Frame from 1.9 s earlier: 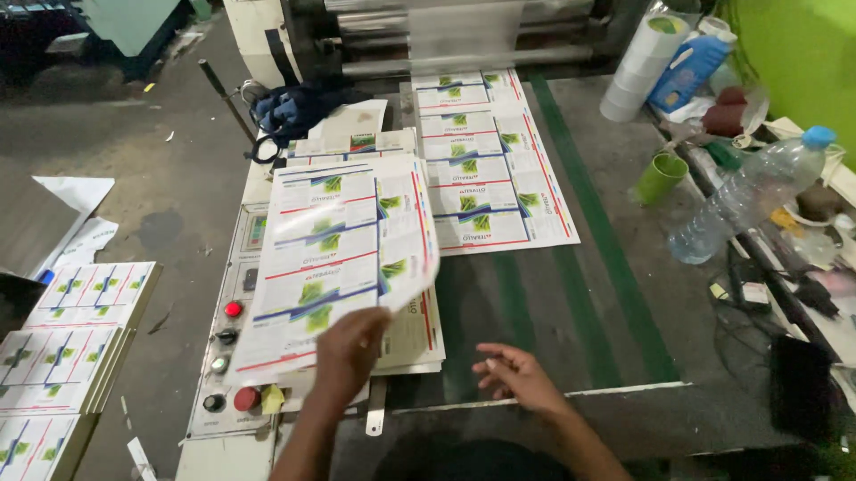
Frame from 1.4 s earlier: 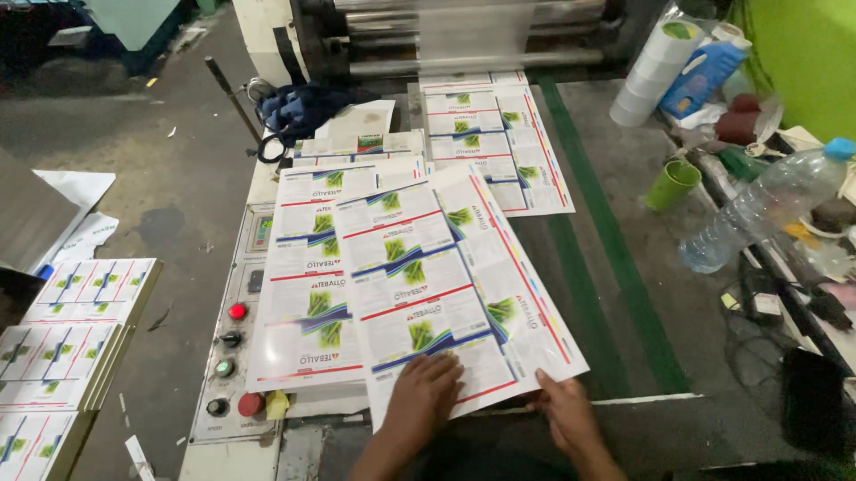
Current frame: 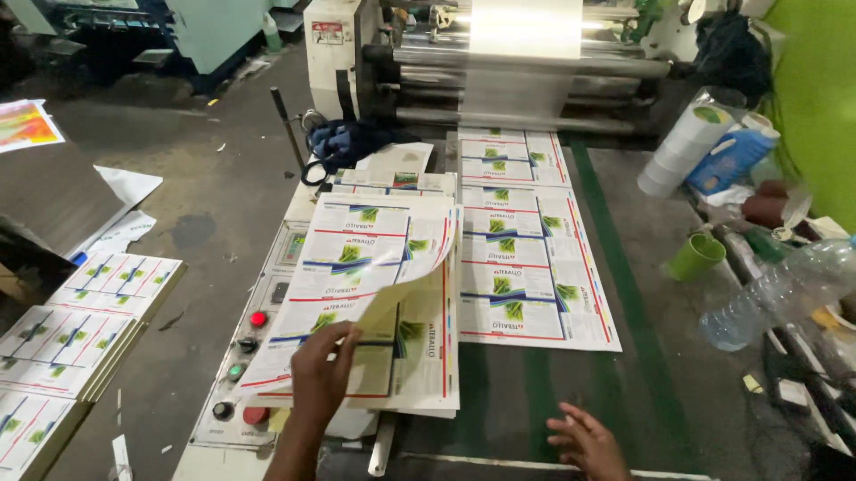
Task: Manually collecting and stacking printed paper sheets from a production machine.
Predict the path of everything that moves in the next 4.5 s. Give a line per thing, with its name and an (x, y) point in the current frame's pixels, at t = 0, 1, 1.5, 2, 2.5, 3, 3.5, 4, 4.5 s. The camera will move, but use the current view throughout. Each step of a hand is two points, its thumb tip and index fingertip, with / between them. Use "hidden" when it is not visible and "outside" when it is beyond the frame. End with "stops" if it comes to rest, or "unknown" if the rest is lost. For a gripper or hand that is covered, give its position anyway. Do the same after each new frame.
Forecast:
printed paper sheet: (354, 281) (564, 351) (545, 332) (517, 197) stops
printed paper sheet: hidden (385, 303) (368, 291) (363, 300) (448, 345) (556, 354) (562, 359) (541, 311) (516, 193)
printed paper sheet: hidden hidden hidden hidden (324, 309) (324, 309) (390, 284) (390, 278) (344, 279)
left hand: (354, 337)/(354, 331) (398, 427)/(385, 370) (336, 385)/(338, 371) (358, 396)/(363, 373) (476, 450)/(475, 421) (397, 404)/(392, 374) (370, 368)/(373, 362) (363, 377)/(368, 372) (331, 340)/(325, 337)
right hand: (570, 416)/(565, 408) (650, 466)/(659, 441) (617, 436)/(614, 429) (597, 396)/(598, 389) (523, 422)/(517, 407) (635, 442)/(633, 432) (640, 471)/(635, 462) (574, 414)/(572, 406) (571, 402)/(568, 393)

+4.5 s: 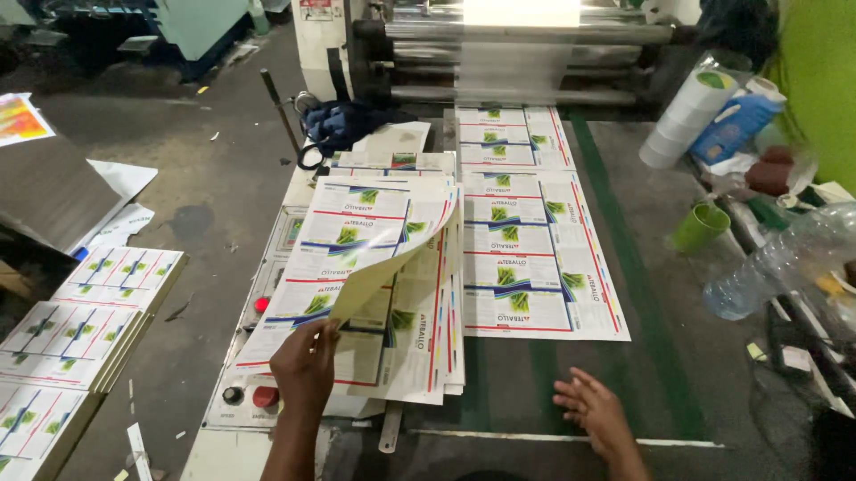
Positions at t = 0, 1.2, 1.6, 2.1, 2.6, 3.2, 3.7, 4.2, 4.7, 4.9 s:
printed paper sheet: (350, 267) (562, 339) (557, 312) (558, 177) stops
printed paper sheet: hidden (359, 280) (364, 272) (359, 274) (429, 329) (582, 321) (581, 322) (545, 166) stops
printed paper sheet: hidden hidden hidden hidden (312, 274) (312, 274) (375, 267) (379, 269) (437, 325) (462, 329)
left hand: (338, 328)/(332, 326) (391, 393)/(389, 381) (370, 356)/(368, 349) (370, 357)/(371, 346) (504, 433)/(498, 411) (389, 388)/(386, 365) (365, 348)/(366, 343) (376, 353)/(374, 346) (503, 432)/(500, 410) (460, 397)/(458, 384)
right hand: (578, 382)/(574, 373) (652, 444)/(658, 422) (620, 425)/(622, 417) (596, 371)/(599, 364) (526, 402)/(520, 396) (668, 435)/(662, 425) (659, 441)/(656, 435) (627, 400)/(635, 389) (528, 410)/(518, 407) (560, 412)/(552, 410)

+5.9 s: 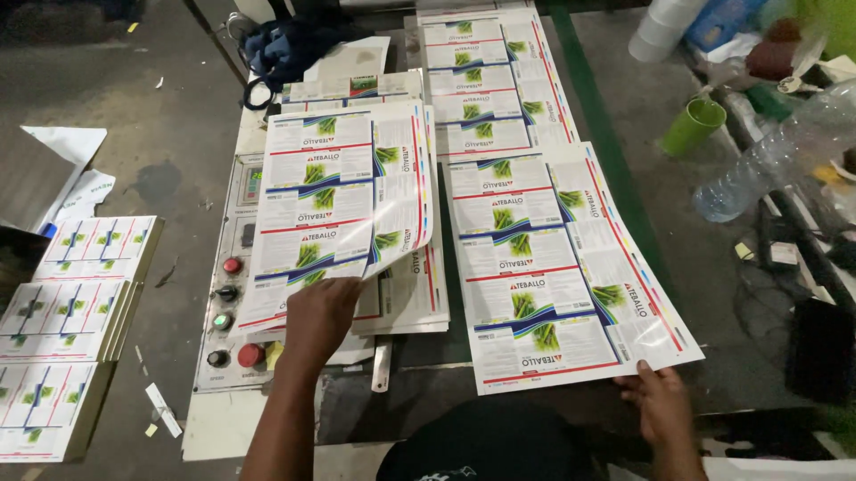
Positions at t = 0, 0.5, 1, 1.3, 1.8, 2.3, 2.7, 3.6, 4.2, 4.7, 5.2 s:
printed paper sheet: (555, 261) (529, 226) (493, 90) (493, 90) (493, 90) (493, 90) (493, 90) (493, 90) (493, 90) hidden hidden
printed paper sheet: (341, 211) (337, 214) (379, 246) (399, 276) (517, 260) (554, 268) (536, 242) (478, 48) stops
printed paper sheet: hidden hidden (272, 238) (272, 238) (272, 238) (338, 216) (334, 222) (402, 285) (527, 276) (550, 270) (528, 227)
printed paper sheet: hidden hidden hidden hidden hidden hidden hidden (279, 230) (279, 230) (341, 228) (340, 230)
left hand: (358, 289)/(358, 285) (351, 295)/(350, 290) (461, 334)/(459, 324) (492, 367)/(483, 343) (401, 337)/(386, 301) (364, 303)/(364, 301) (364, 302)/(356, 303) (502, 370)/(498, 357) (402, 348)/(392, 306) (381, 310)/(380, 307) (388, 310)/(384, 308)
right hand: (641, 364)/(638, 356) (595, 314)/(590, 312) (519, 336)/(513, 317) (523, 335)/(515, 334) (618, 340)/(615, 331) (648, 363)/(646, 354) (611, 328)/(609, 319) (512, 351)/(503, 347) (635, 342)/(637, 329) (648, 359)/(653, 346) (606, 294)/(605, 288)

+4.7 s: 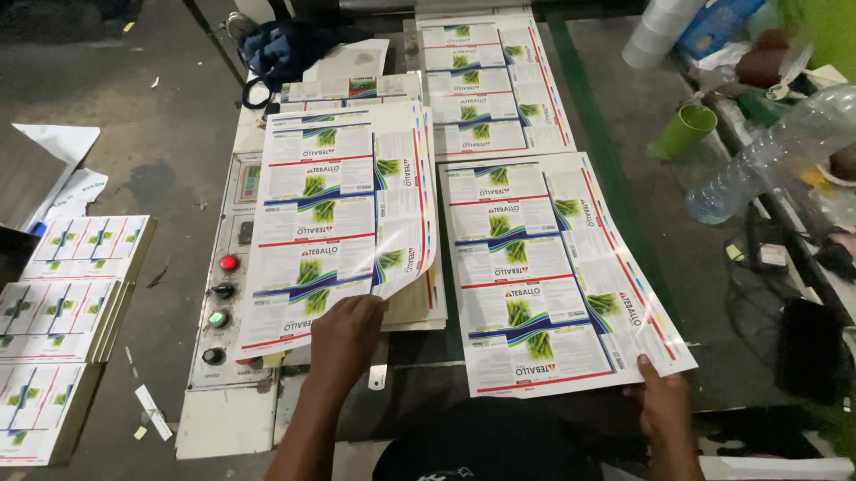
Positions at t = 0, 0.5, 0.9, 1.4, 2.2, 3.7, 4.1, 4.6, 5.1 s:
printed paper sheet: (548, 270) (528, 227) (518, 177) (518, 177) (518, 177) (518, 177) (518, 177) hidden hidden
printed paper sheet: (341, 227) (340, 229) (359, 246) (434, 263) (554, 276) (468, 78) stops
printed paper sheet: hidden hidden hidden (291, 222) (291, 222) (458, 276) (542, 272) (558, 271) (534, 231)
printed paper sheet: hidden hidden hidden hidden hidden (304, 233) (304, 233) (336, 226) (346, 247)
left hand: (380, 309)/(379, 306) (386, 309)/(383, 307) (429, 332)/(430, 323) (461, 348)/(458, 337) (389, 328)/(380, 297) (438, 327)/(438, 316) (400, 327)/(390, 302) (381, 300)/(384, 291) (409, 318)/(407, 313)
right hand: (641, 360)/(646, 347) (600, 296)/(600, 290) (547, 335)/(541, 322) (545, 336)/(537, 334) (652, 364)/(648, 357) (573, 340)/(567, 333) (638, 352)/(636, 343) (646, 365)/(646, 358) (598, 311)/(594, 308)

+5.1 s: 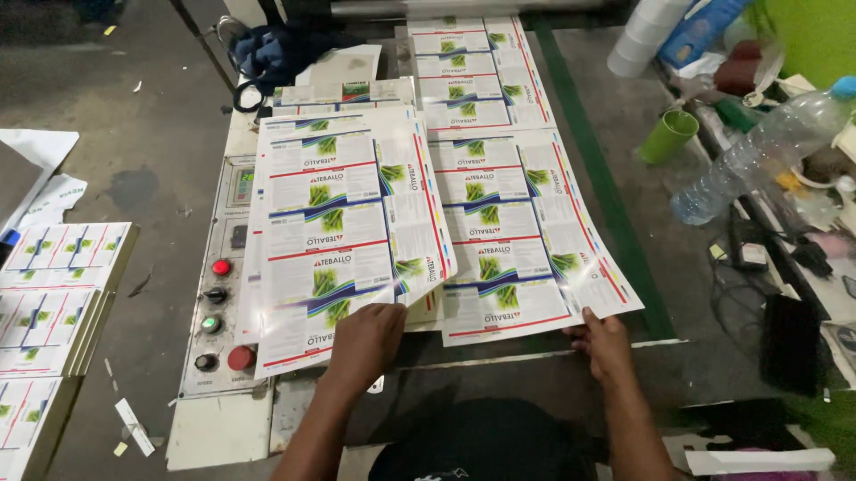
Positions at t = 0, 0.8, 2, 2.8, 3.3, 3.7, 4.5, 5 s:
printed paper sheet: (524, 230) (470, 75) (470, 75) (470, 75) (470, 75) hidden hidden hidden
printed paper sheet: (350, 240) (412, 262) (535, 268) (491, 61) stops
printed paper sheet: hidden (285, 230) (341, 228) (379, 267) (445, 273) (533, 271) (534, 253) (492, 65)
printed paper sheet: hidden hidden hidden (278, 228) (278, 228) (278, 228) (347, 222) (333, 215)
left hand: (402, 319)/(400, 314) (486, 362)/(482, 346) (392, 307)/(389, 303) (465, 356)/(463, 350) (423, 333)/(429, 324) (392, 331)/(380, 308) (374, 296)/(368, 296) (315, 275)/(317, 278)
right hand: (585, 310)/(581, 307) (535, 344)/(526, 343) (628, 359)/(623, 354) (529, 354)/(520, 338) (572, 337)/(564, 331) (631, 355)/(627, 347) (608, 342)/(606, 336) (584, 331)/(580, 320)

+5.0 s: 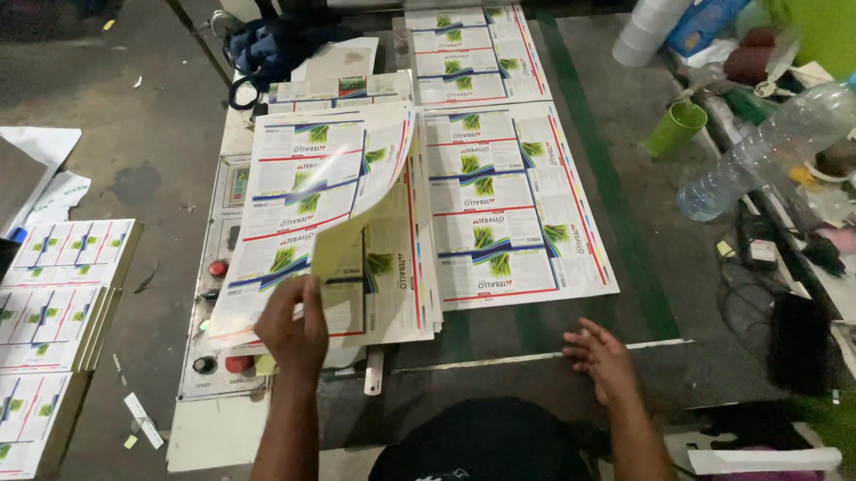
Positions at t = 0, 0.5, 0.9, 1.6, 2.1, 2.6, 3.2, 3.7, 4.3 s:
printed paper sheet: (321, 220) (396, 273) (464, 259) (545, 263) (523, 221) (461, 79) stops
printed paper sheet: hidden (286, 234) (286, 234) (329, 215) (327, 232) (356, 230) (447, 264) (540, 261) (526, 238)
printed paper sheet: hidden hidden hidden hidden hidden (254, 263) (254, 263) (319, 232) (319, 253)
left hand: (311, 278)/(314, 281) (498, 373)/(489, 362) (416, 332)/(409, 315) (362, 302)/(363, 298) (360, 300)/(358, 298) (443, 322)/(442, 311) (429, 339)/(431, 326) (377, 329)/(376, 325) (372, 310)/(373, 303)
right hand: (587, 331)/(583, 319) (507, 356)/(496, 353) (582, 331)/(577, 327) (644, 356)/(643, 348) (595, 297)/(590, 294) (537, 328)/(532, 315) (569, 329)/(564, 327) (635, 349)/(635, 340) (600, 317)/(597, 314)

